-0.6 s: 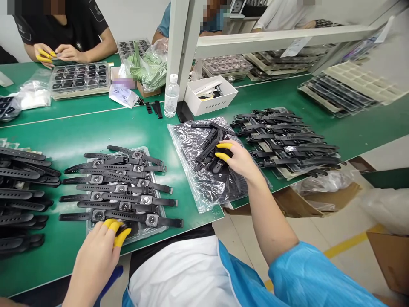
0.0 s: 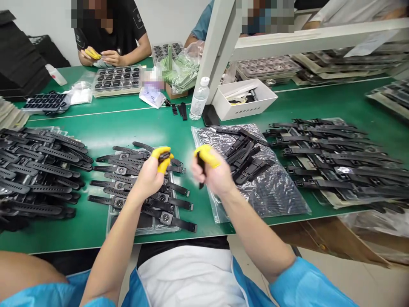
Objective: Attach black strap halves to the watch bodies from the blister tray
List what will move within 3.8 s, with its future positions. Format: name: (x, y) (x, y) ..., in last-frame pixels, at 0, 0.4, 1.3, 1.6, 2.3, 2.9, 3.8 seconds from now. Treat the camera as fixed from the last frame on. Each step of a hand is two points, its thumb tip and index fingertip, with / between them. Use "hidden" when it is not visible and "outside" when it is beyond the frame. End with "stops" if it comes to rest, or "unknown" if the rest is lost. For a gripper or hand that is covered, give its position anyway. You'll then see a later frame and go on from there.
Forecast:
black watch body: (164, 158) (175, 169) (174, 168) (173, 166) (172, 167) (175, 169) (146, 178)
pair of black strap halves: (201, 169) (185, 180) (181, 173) (183, 171) (182, 178) (181, 179) (166, 182)
left hand: (166, 164)/(169, 153) (166, 174)/(181, 161) (175, 174)/(182, 164) (173, 171)/(177, 158) (169, 170)/(176, 158) (172, 174)/(182, 160) (128, 182)/(138, 176)
right hand: (204, 149)/(201, 157) (175, 171)/(177, 177) (179, 164)/(183, 164) (182, 162)/(182, 162) (176, 168)/(177, 173) (178, 168)/(180, 173) (171, 186)/(169, 186)

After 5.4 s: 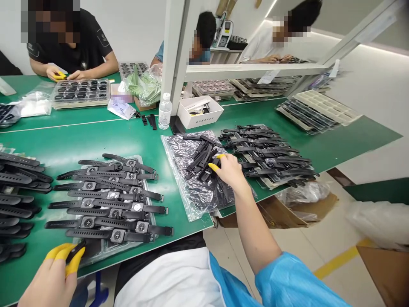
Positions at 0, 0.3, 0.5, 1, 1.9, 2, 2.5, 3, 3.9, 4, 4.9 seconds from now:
black watch body: hidden (50, 270) (80, 238) (141, 172) (141, 169) (142, 170) (141, 171) (137, 171) (109, 163) (127, 166) (139, 172)
pair of black strap halves: (215, 162) (218, 164) (195, 172) (149, 183) (152, 179) (152, 177) (150, 178) (151, 179) (135, 177) (141, 179) (148, 184)
right hand: (212, 164)/(217, 159) (213, 159)/(221, 156) (192, 161)/(196, 158) (143, 174)/(146, 177) (145, 169)/(148, 170) (146, 168)/(149, 167) (144, 169)/(148, 167) (145, 167)/(146, 167) (143, 169)/(149, 172) (143, 168)/(148, 171) (142, 173)/(147, 177)

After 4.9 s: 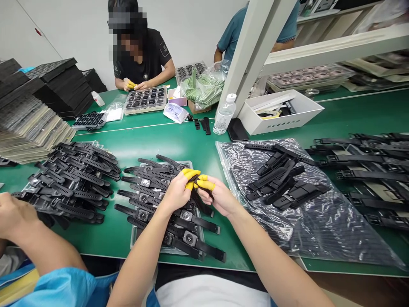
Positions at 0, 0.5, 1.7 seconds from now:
black watch body: (192, 178) (195, 179) (182, 182)
left hand: (190, 183)/(201, 173) (195, 183)/(201, 174) (164, 178)/(171, 166)

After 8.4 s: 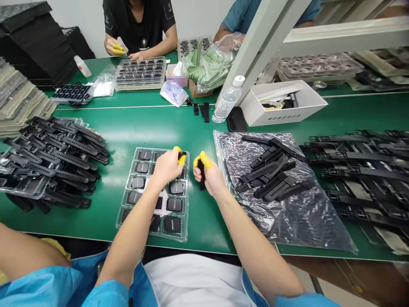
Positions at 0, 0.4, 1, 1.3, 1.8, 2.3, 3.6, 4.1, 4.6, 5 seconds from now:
black watch body: (181, 156) (189, 161) (190, 163) (191, 161) (193, 161) (192, 163) (188, 162) stops
pair of black strap halves: (201, 173) (198, 174) (199, 174) (201, 171) (203, 173) (204, 173) (191, 176) stops
left hand: (179, 158)/(178, 155) (185, 165)/(194, 156) (183, 167)/(197, 159) (184, 165)/(197, 156) (189, 168)/(198, 154) (190, 167)/(196, 156) (184, 164)/(196, 157) (186, 162)/(196, 156) (187, 168)/(194, 159) (189, 166)/(195, 153)
right hand: (199, 150)/(196, 163) (190, 162)/(193, 168) (192, 166)/(193, 168) (195, 162)/(197, 165) (195, 163)/(197, 165) (194, 161)/(197, 166) (191, 163)/(194, 167) (193, 161)/(195, 165) (190, 162)/(195, 167) (193, 159)/(195, 165)

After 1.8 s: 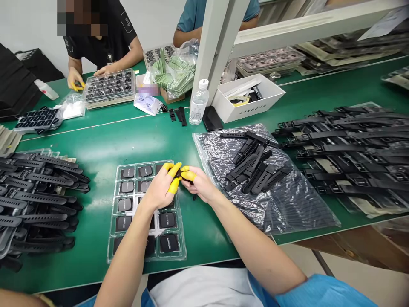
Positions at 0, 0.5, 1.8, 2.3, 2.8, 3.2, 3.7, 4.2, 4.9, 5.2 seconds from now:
black watch body: (178, 173) (178, 174) (173, 174) (174, 173) (175, 175) (172, 174) (162, 168) stops
pair of black strap halves: (190, 184) (190, 184) (179, 189) (180, 188) (182, 189) (180, 189) (171, 171) (179, 174) stops
pair of black strap halves: hidden hidden hidden hidden hidden hidden hidden hidden (231, 143) (244, 132)
left hand: (175, 181)/(182, 164) (177, 179)/(180, 166) (170, 177)/(181, 167) (171, 175)/(180, 167) (174, 180)/(179, 169) (175, 179)/(179, 164) (141, 169)/(147, 165) (145, 174)/(147, 171) (144, 172)/(146, 170) (147, 167)/(145, 164)
right hand: (180, 176)/(183, 177) (179, 174)/(183, 177) (175, 177)/(180, 179) (176, 175)/(181, 177) (175, 176)/(182, 178) (176, 172)/(180, 177) (181, 171)/(179, 173) (190, 163)/(188, 158) (220, 143)/(219, 140) (229, 129)/(225, 126)

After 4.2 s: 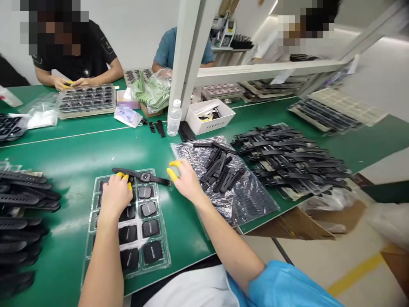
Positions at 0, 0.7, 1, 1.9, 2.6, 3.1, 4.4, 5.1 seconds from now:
black watch body: hidden (130, 178) (127, 173) (154, 180) (156, 182) (153, 181) (158, 178) (157, 180)
pair of black strap halves: hidden (204, 152) (211, 142) (167, 191) (167, 191) (165, 189) stops
left hand: (128, 184)/(129, 181) (126, 182)/(128, 180) (130, 176)/(128, 174) (149, 184)/(161, 174) (155, 186)/(161, 177) (153, 181)/(158, 176) (154, 183)/(161, 171) (156, 183)/(162, 176)
right hand: (171, 170)/(169, 166) (195, 152)/(194, 149) (200, 139)/(197, 137) (158, 183)/(160, 187) (160, 178)/(164, 177) stops

